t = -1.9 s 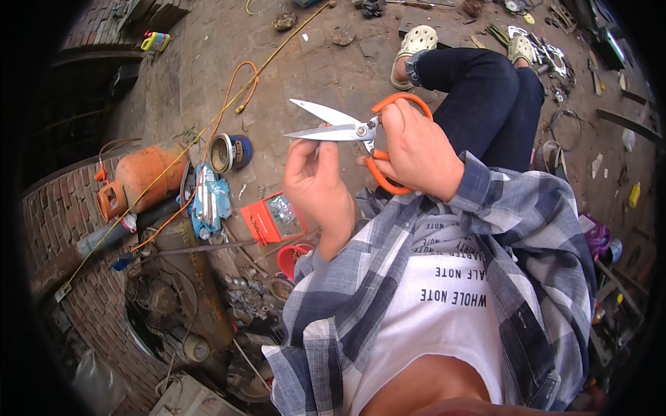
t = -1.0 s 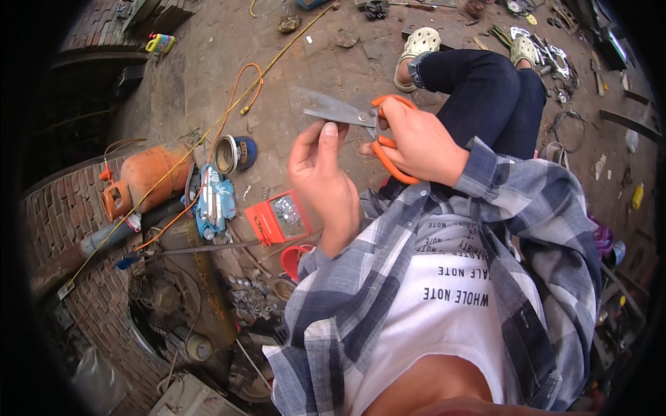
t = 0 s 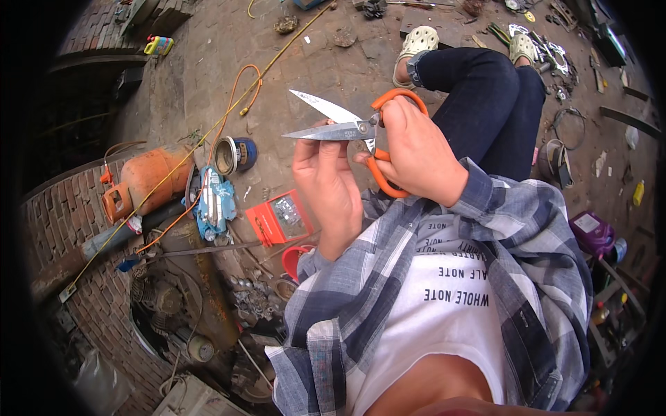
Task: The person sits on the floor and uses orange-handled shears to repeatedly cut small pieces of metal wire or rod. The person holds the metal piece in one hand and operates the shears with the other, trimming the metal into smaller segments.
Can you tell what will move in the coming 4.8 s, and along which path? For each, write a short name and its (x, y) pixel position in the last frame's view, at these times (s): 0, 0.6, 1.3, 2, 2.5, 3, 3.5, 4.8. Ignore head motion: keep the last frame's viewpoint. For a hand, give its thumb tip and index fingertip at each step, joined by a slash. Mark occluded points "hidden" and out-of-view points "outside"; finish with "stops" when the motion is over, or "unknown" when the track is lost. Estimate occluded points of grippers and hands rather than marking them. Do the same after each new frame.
orange-handled shears: (363, 129) (354, 134) (363, 126) (384, 81) (394, 79) (391, 80) (382, 89) (397, 145)
small copper piece: hidden (321, 123) (322, 117) (348, 128) (351, 129) (351, 128) (349, 134) (308, 130)
left hand: (329, 133)/(328, 124) (321, 129)/(318, 127) (319, 125)/(319, 117) (337, 133)/(330, 117) (342, 134)/(337, 120) (350, 135)/(338, 124) (344, 137)/(334, 124) (308, 138)/(297, 128)
right hand: (365, 155)/(382, 114) (355, 160)/(375, 126) (356, 153)/(369, 145) (357, 130)/(353, 128) (366, 130)/(356, 133) (363, 130)/(359, 132) (360, 145)/(364, 135) (403, 173)/(416, 136)

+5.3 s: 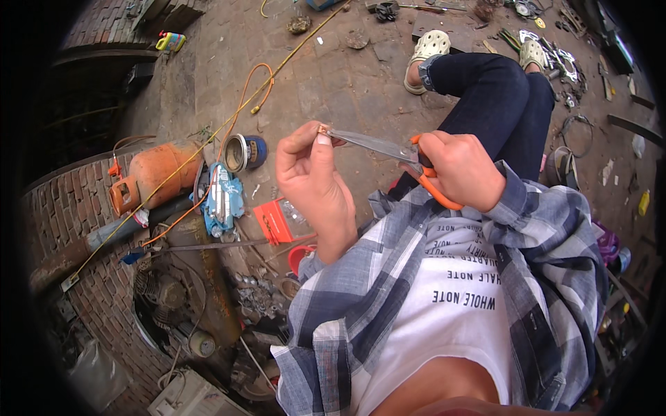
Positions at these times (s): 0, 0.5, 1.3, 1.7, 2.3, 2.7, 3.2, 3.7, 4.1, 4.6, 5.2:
orange-handled shears: (406, 155) (406, 137) (412, 139) (415, 146) (413, 157) (405, 162) (399, 147) (387, 142) (387, 144) (383, 141) (399, 141)
small copper piece: (324, 129) (342, 125) (333, 122) (337, 124) (335, 136) (353, 140) (347, 125) (349, 128) (350, 130) (352, 128) (335, 122)
left hand: (323, 135)/(313, 130) (339, 129)/(333, 120) (330, 129)/(325, 119) (334, 133)/(326, 110) (332, 152)/(329, 126) (350, 155)/(348, 129) (343, 143)/(327, 126) (355, 145)/(338, 136) (355, 148)/(341, 140) (354, 144)/(342, 137) (335, 137)/(328, 127)
right hand: (413, 169)/(426, 151) (400, 175)/(422, 139) (417, 169)/(434, 133) (422, 178)/(451, 154) (416, 193)/(445, 164) (411, 197)/(436, 171) (400, 183)/(421, 137) (385, 177)/(410, 128) (382, 176)/(406, 129) (379, 175)/(405, 124) (391, 176)/(411, 128)

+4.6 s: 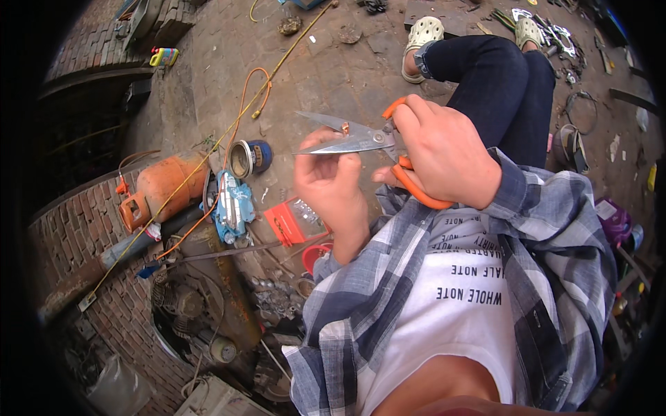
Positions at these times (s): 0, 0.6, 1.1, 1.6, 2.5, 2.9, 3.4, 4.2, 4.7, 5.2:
orange-handled shears: (380, 138) (396, 136) (412, 60) (403, 61) (439, 78) (404, 107) (389, 128) stops
small copper piece: (346, 128) (328, 124) (355, 125) (359, 129) (370, 122) (355, 130) (348, 131) hidden hidden hidden
left hand: (349, 144)/(336, 139) (330, 139)/(322, 130) (345, 135)/(340, 120) (352, 137)/(344, 123) (370, 135)/(362, 118) (361, 142)/(348, 123) (357, 142)/(340, 126) (352, 142)/(334, 127) (350, 141)/(337, 128) (353, 135)/(343, 118)
right hand: (379, 173)/(401, 118) (391, 174)/(408, 122) (373, 121)/(377, 107) (365, 129)/(375, 123) (381, 126)/(391, 108) (383, 158)/(401, 107) (392, 164)/(408, 104) (381, 175)/(398, 110) (384, 169)/(403, 115) (388, 164)/(405, 112)

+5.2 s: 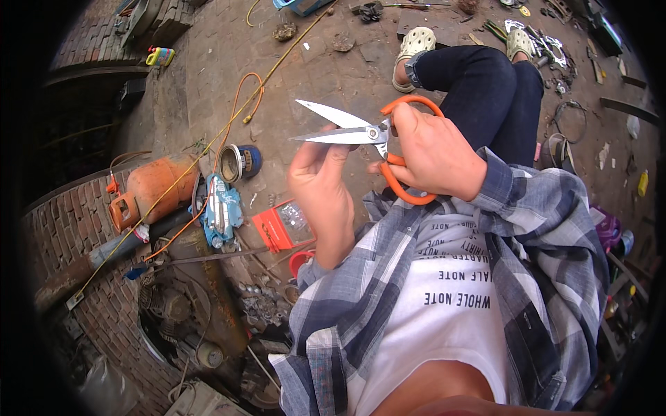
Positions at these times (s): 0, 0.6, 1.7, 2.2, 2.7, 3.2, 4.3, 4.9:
left hand: (343, 139)/(333, 123) (340, 139)/(331, 127) (331, 143)/(326, 134) (330, 139)/(327, 131) (332, 145)/(326, 135) (326, 140)/(324, 128) (330, 143)/(322, 131) (335, 141)/(332, 129)
right hand: (376, 170)/(394, 119) (378, 167)/(396, 115) (377, 168)/(394, 119) (376, 162)/(393, 115) (376, 156)/(394, 113) (367, 159)/(394, 150) (371, 172)/(387, 121) (368, 159)/(391, 131)

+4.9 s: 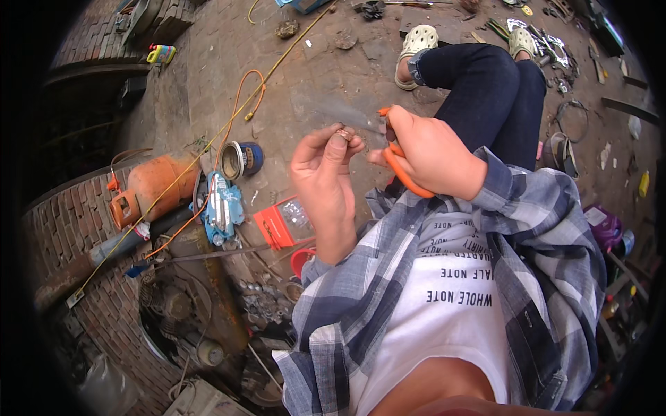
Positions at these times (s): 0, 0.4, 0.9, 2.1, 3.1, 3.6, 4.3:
orange-handled shears: (380, 127) (384, 106) (449, 61) (651, 171) (634, 129) (620, 123) (527, 274)
small copper piece: (344, 134) (354, 132) (391, 124) hidden hidden hidden hidden
small dark metal piece: hidden hidden hidden hidden hidden (431, 10) (444, 376)
left hand: (338, 138)/(336, 126) (351, 139)/(343, 123) (382, 132)/(350, 93) outside (395, 36)/(390, 30) (424, 13)/(425, 5) (374, 388)/(346, 389)
right hand: (372, 157)/(394, 128) (375, 136)/(395, 151) (406, 119)/(404, 125) (648, 188)/(633, 185) (628, 146)/(612, 150) (630, 136)/(585, 134) (462, 327)/(558, 270)

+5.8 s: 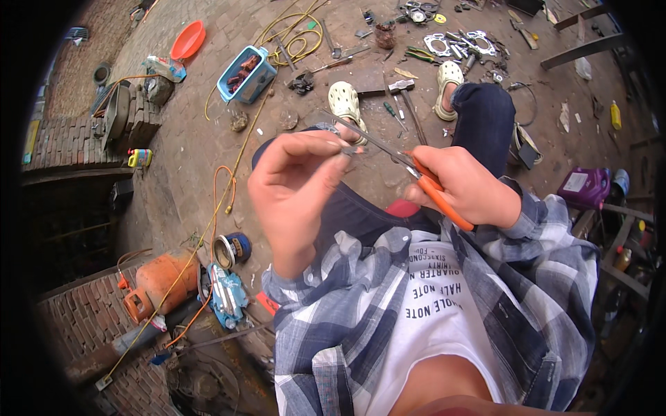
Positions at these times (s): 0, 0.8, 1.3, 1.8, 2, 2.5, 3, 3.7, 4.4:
orange-handled shears: (401, 158) (377, 148) (367, 149) (362, 150) (362, 150) (360, 147) (376, 136) (380, 146) (373, 141)
small dark metal piece: (350, 151) (335, 138) hidden hidden hidden hidden (339, 134) (341, 144) (337, 140)
left hand: (343, 160)/(333, 147) (328, 156)/(309, 157) (328, 162)/(309, 166) (331, 161)/(318, 172) (330, 157)/(315, 167) (324, 152)/(312, 155) (333, 144)/(328, 135) (337, 153)/(323, 143) (332, 152)/(320, 144)
right hand: (404, 198)/(428, 178) (374, 189)/(394, 131) (367, 195)/(379, 129) (368, 205)/(373, 132) (367, 208)/(374, 136) (361, 189)/(383, 143) (376, 168)/(385, 134) (387, 186)/(394, 131) (380, 177)/(391, 119)

